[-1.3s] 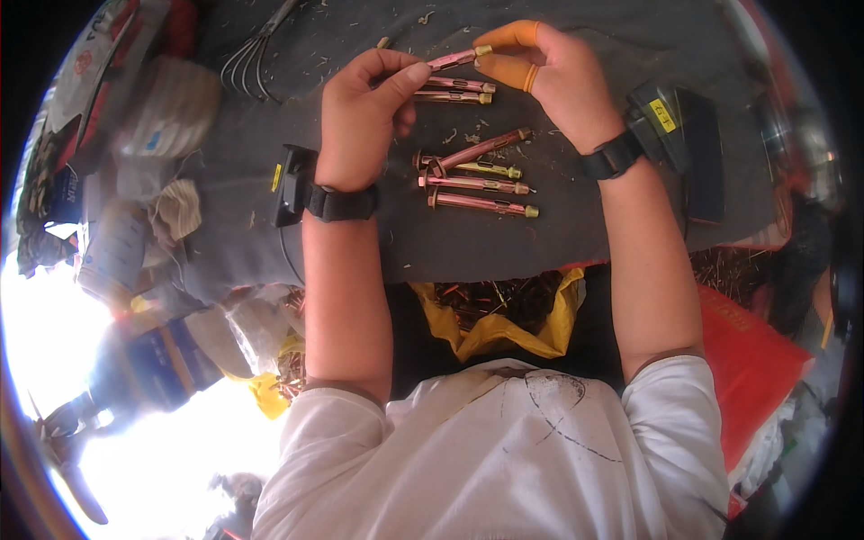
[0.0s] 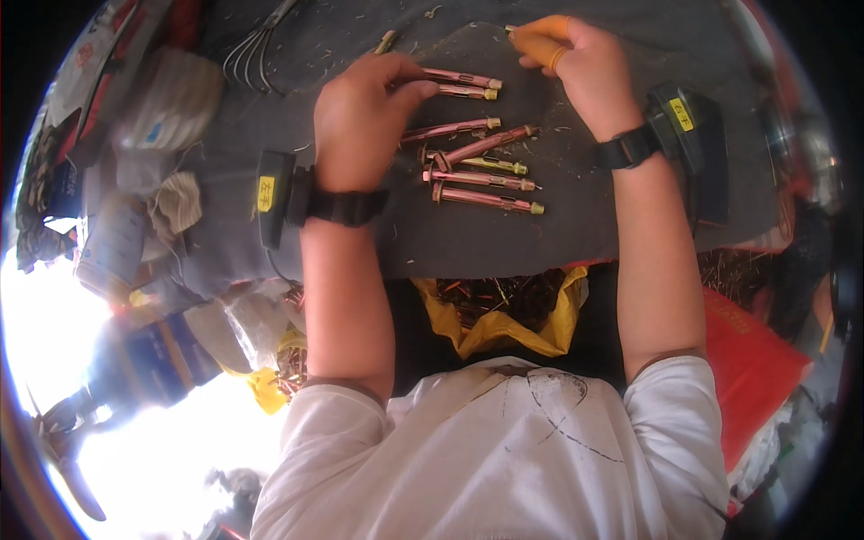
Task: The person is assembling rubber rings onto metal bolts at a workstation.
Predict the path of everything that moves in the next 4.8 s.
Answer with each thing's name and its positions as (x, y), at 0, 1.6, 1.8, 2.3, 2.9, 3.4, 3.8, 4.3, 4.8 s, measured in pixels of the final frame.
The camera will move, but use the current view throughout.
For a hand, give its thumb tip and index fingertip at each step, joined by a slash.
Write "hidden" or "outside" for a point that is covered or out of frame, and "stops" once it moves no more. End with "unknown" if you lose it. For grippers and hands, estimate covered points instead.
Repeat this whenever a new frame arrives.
copper-pink sleeve anchor bolt: (485, 146) (485, 146) (488, 119) (483, 59) hidden hidden hidden hidden hidden
thin yellowish metal rod: (385, 45) (337, 66) (328, 72) stops
thin pink sleeved rod: (513, 30) (546, 36) (552, 24) hidden hidden hidden hidden hidden hidden
left hand: (430, 90)/(422, 74) (346, 81)/(344, 68) (450, 124)/(440, 107) (471, 75)/(452, 65) (468, 47)/(463, 55) (482, 40)/(474, 45) (481, 35)/(478, 45) (479, 30)/(475, 44) (485, 35)/(479, 47)
right hand: (533, 41)/(518, 33) (569, 55)/(569, 35) (576, 28)/(582, 12) (561, 40)/(549, 41) (564, 34)/(552, 22) (573, 22)/(562, 11) (569, 18)/(552, 13) stops

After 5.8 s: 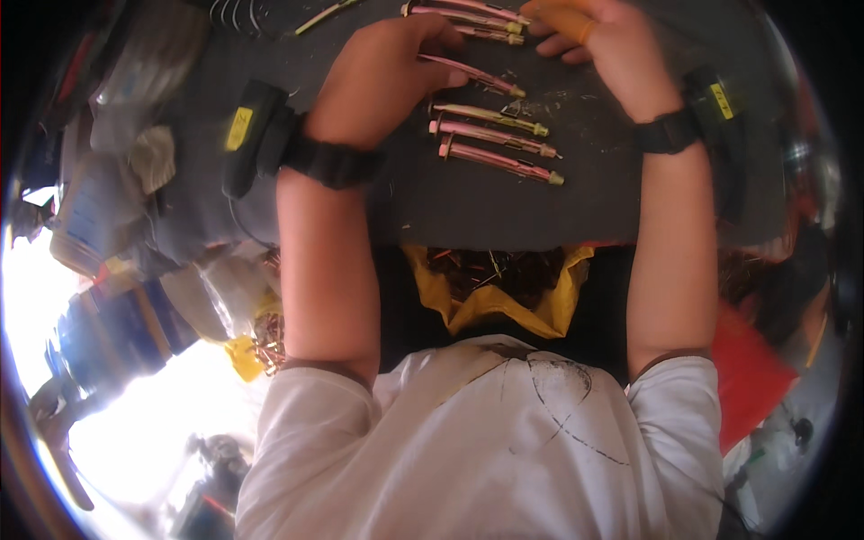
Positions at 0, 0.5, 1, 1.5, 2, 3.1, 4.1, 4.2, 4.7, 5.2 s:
copper-pink sleeve anchor bolt: (471, 73) (475, 37) (460, 7) stops
yellow-gold sleeve anchor bolt: (490, 117) (490, 117) (495, 93) (478, 40) (470, 39) (461, 34) (478, 33) (471, 36) (454, 36) (461, 29)
left hand: (458, 66)/(449, 58) (452, 44)/(438, 17) (472, 116)/(475, 88) (469, 60)/(463, 39) (457, 59)/(457, 39) (458, 59)/(457, 34) (460, 57)/(457, 34) (460, 56)/(457, 34) (447, 52)/(442, 37) (427, 44)/(426, 29)
right hand: (547, 10)/(536, 17) (551, 12)/(541, 18) (540, 13)/(525, 12) (506, 36)/(510, 33) (500, 48)/(510, 32) (500, 39)/(507, 28) (496, 43)/(497, 26) (495, 44)/(497, 27) (484, 38)/(493, 27) (475, 40)/(488, 18)

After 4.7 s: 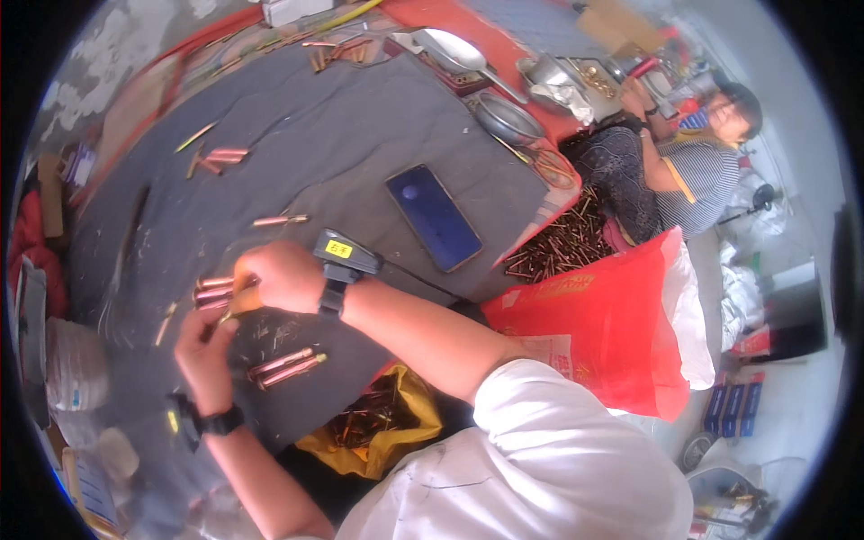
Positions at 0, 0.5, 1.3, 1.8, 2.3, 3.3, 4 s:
right hand: (241, 306)/(244, 289) (239, 307)/(239, 284) (238, 305)/(246, 284) (235, 304)/(239, 286) (256, 284)/(257, 277) (254, 283)/(246, 274) (247, 283)/(239, 265)

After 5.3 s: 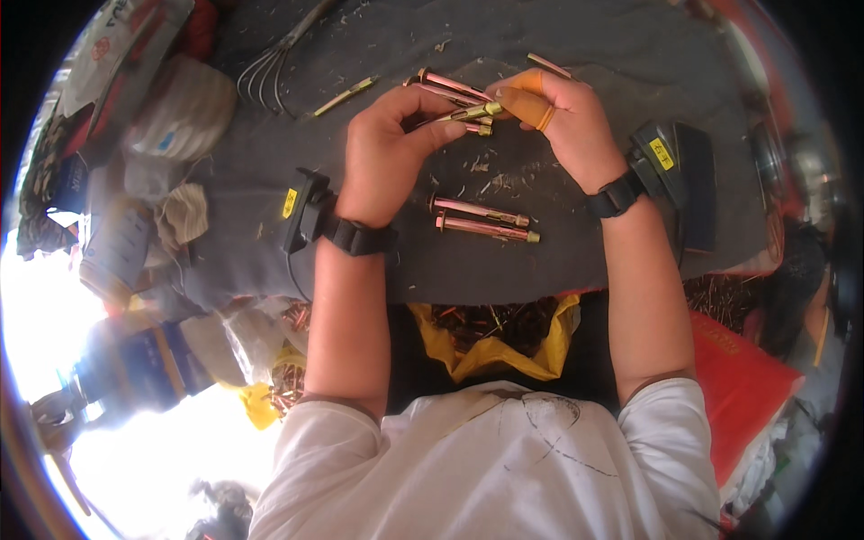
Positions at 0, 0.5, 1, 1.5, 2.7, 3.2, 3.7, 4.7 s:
yellow-gold sleeve anchor bolt: (462, 115) (456, 145) stops
pale pink sleeve anchor bolt: (481, 211) (481, 211) (470, 158) (451, 92) (458, 83) (459, 89) (460, 96) hidden
left hand: (457, 127)/(451, 109) (444, 133)/(435, 111) (458, 173)/(455, 159) (434, 100)/(431, 99) (442, 89)/(435, 81) (445, 94)/(439, 85) (442, 97)/(438, 86) (436, 77)/(441, 83)
right hand: (498, 99)/(491, 93) (513, 94)/(509, 93) (515, 87)/(506, 86) (485, 112)/(486, 106) (513, 86)/(509, 65) (510, 88)/(510, 75) (510, 97)/(505, 71) (504, 85)/(508, 68)

